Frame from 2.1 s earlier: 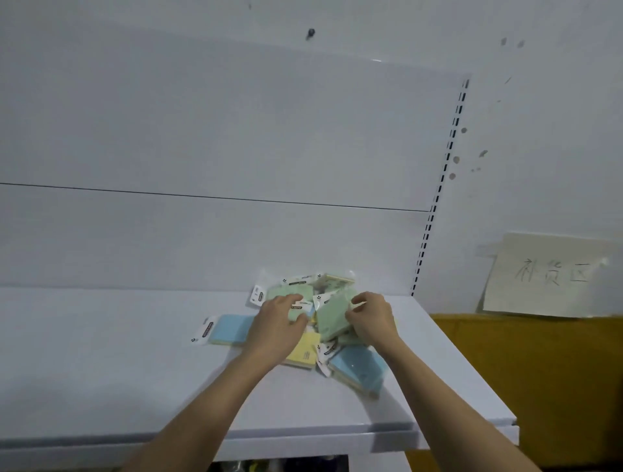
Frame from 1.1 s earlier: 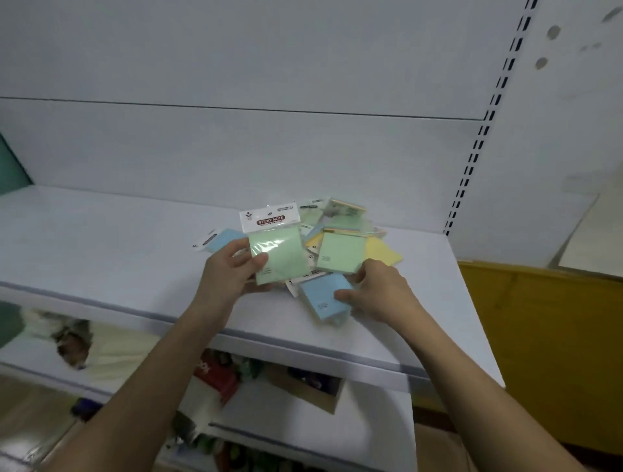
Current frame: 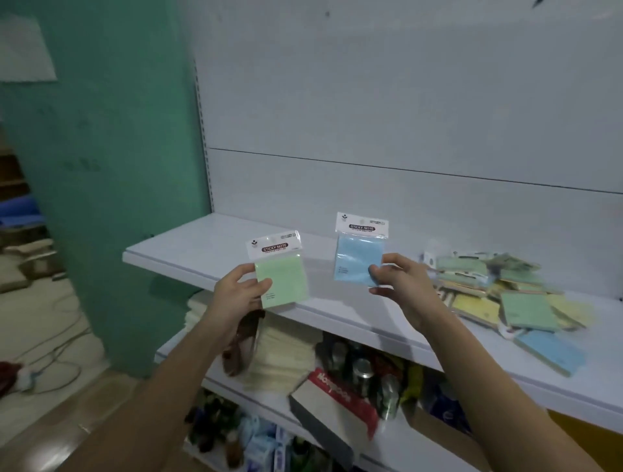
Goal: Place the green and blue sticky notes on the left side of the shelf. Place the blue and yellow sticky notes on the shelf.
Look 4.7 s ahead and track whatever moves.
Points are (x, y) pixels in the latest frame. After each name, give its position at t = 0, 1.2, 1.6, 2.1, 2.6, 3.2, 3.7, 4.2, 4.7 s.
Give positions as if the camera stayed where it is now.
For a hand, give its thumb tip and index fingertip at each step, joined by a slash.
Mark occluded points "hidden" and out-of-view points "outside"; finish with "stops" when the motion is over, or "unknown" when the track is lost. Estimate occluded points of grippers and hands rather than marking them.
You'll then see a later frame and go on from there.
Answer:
green sticky note pack: (280, 275) (220, 213) (230, 209) (230, 209) (229, 209) stops
blue sticky note pack: (358, 254) (246, 210) stops
blue sticky note pack: (408, 279) (408, 279) (408, 279) (408, 279) (408, 279) (408, 279) (408, 279) (411, 279) (419, 288)
left hand: (270, 281)/(267, 269) (208, 212)/(209, 206) (219, 206)/(219, 200) (220, 207)/(215, 198) (216, 202)/(214, 199) (276, 240)/(282, 232) (399, 310)/(404, 295) (401, 275)/(394, 265) (414, 289)/(405, 275)
right hand: (371, 272)/(372, 268) (251, 218)/(253, 216) (253, 217)/(256, 214) (252, 216)/(255, 213) (258, 213)/(258, 213) (295, 242)/(315, 242) (432, 335)/(461, 340) (487, 319)/(501, 323) (491, 319)/(504, 322)

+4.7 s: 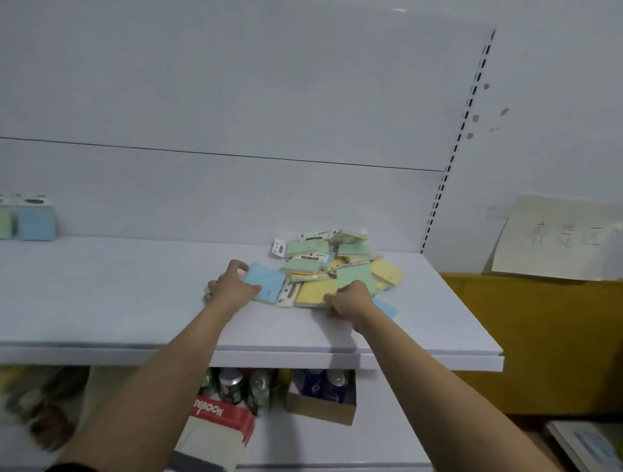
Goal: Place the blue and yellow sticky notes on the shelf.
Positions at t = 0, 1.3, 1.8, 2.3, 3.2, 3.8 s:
blue sticky note pack: (264, 282) (28, 318) outside outside outside (6, 223)
yellow sticky note pack: (314, 293) (139, 291) outside (35, 231) (62, 222) (63, 220)
left hand: (257, 285)/(247, 272) (20, 319)/outside outside outside outside (8, 228)/outside
right hand: (326, 299)/(335, 300) (153, 303)/(145, 287) (12, 289)/(12, 278) (54, 240)/(52, 232) (90, 231)/(91, 226) (93, 232)/(94, 226)

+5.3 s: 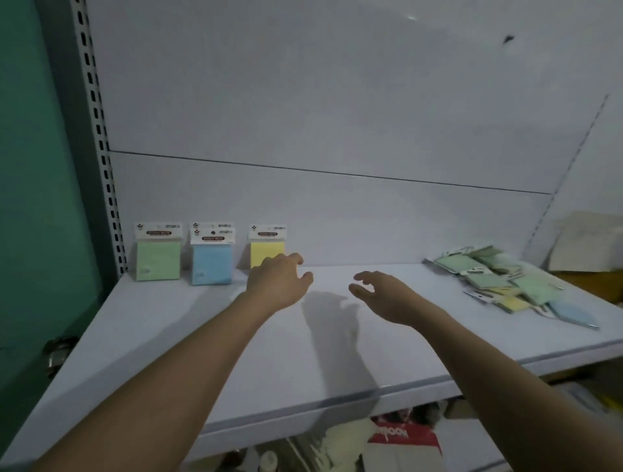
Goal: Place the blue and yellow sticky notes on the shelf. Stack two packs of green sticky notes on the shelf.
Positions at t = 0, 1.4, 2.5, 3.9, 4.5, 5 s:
green sticky note pack: (486, 280) (491, 279) (529, 281) (232, 338) (159, 288) (158, 265)
green sticky note pack: (535, 288) (529, 289) (531, 259) (268, 279) (219, 262) (217, 262)
left hand: (309, 270)/(300, 260) (496, 274)/(468, 280) (519, 282)/(511, 267) (206, 345)/(185, 330) (140, 290)/(129, 276) (148, 269)/(139, 260)
right hand: (351, 283)/(354, 277) (553, 286)/(555, 281) (554, 261)/(549, 256) (294, 278)/(288, 269) (242, 265)/(238, 256) (235, 270)/(231, 261)

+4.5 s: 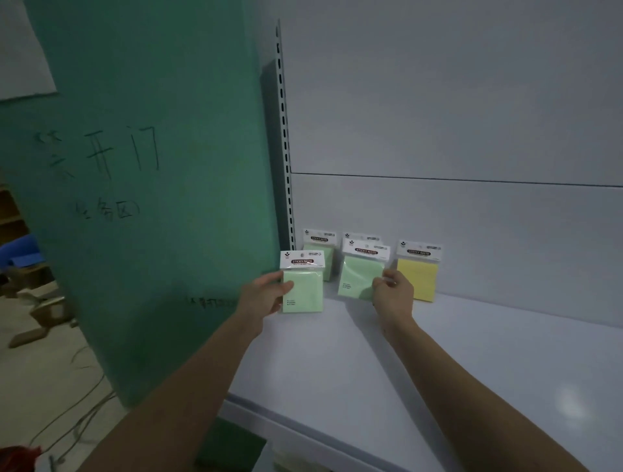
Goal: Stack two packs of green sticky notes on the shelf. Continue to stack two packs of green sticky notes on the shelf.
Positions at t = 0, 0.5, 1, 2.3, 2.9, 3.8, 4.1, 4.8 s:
green sticky note pack: (302, 287) (311, 266) (314, 265) (311, 243) hidden hidden hidden hidden
green sticky note pack: (361, 273) (358, 273) (355, 277) (310, 269) stops
left hand: (290, 286)/(286, 272) (305, 268)/(302, 259) (307, 264)/(304, 258) (294, 319)/(302, 306) (294, 319)/(302, 307) outside outside outside
right hand: (381, 281)/(378, 272) (372, 285)/(370, 275) (372, 287)/(366, 276) (322, 275)/(324, 267) (332, 293)/(334, 288) outside outside outside

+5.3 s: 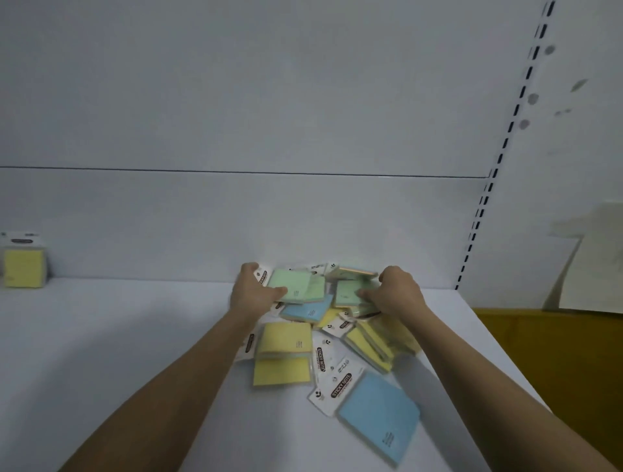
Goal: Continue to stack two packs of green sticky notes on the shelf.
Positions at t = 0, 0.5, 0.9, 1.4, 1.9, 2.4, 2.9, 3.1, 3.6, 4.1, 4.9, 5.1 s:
green sticky note pack: (289, 284) (271, 291) (265, 300) (83, 361) outside outside outside outside outside outside outside outside
green sticky note pack: (352, 293) (347, 306) (333, 325) (168, 359) outside outside outside outside outside outside outside outside
left hand: (285, 289)/(258, 265) (262, 298)/(253, 287) (248, 301)/(246, 294) (68, 356)/(66, 347) outside outside outside outside outside outside outside outside
right hand: (358, 290)/(381, 288) (354, 302)/(371, 298) (344, 312)/(347, 304) (202, 349)/(189, 319) outside outside outside outside outside outside outside outside

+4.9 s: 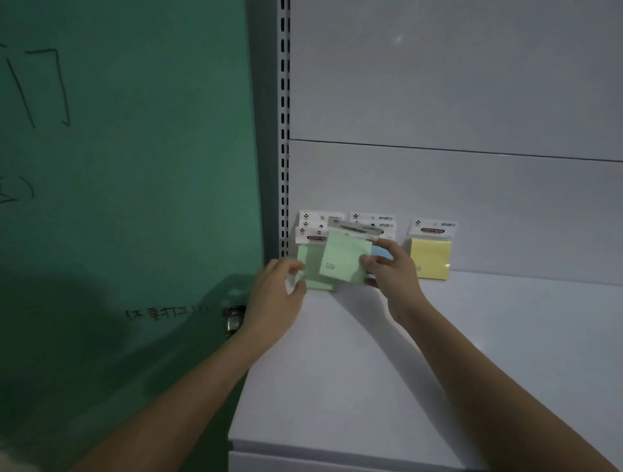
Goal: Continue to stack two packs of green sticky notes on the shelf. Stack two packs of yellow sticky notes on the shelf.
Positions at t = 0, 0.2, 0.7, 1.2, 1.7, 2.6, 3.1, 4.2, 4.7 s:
green sticky note pack: (311, 263) (316, 235) (316, 235) (316, 235) hidden hidden hidden hidden hidden
green sticky note pack: (346, 255) (324, 270) (316, 273) stops
left hand: (303, 279)/(305, 265) (329, 339)/(338, 318) (332, 348)/(342, 322) (332, 348)/(343, 324) (344, 345)/(346, 327) outside outside outside outside
right hand: (362, 258)/(367, 243) (342, 267)/(345, 255) (330, 270)/(339, 255) (346, 261)/(352, 259) (448, 338)/(434, 332) outside outside outside outside

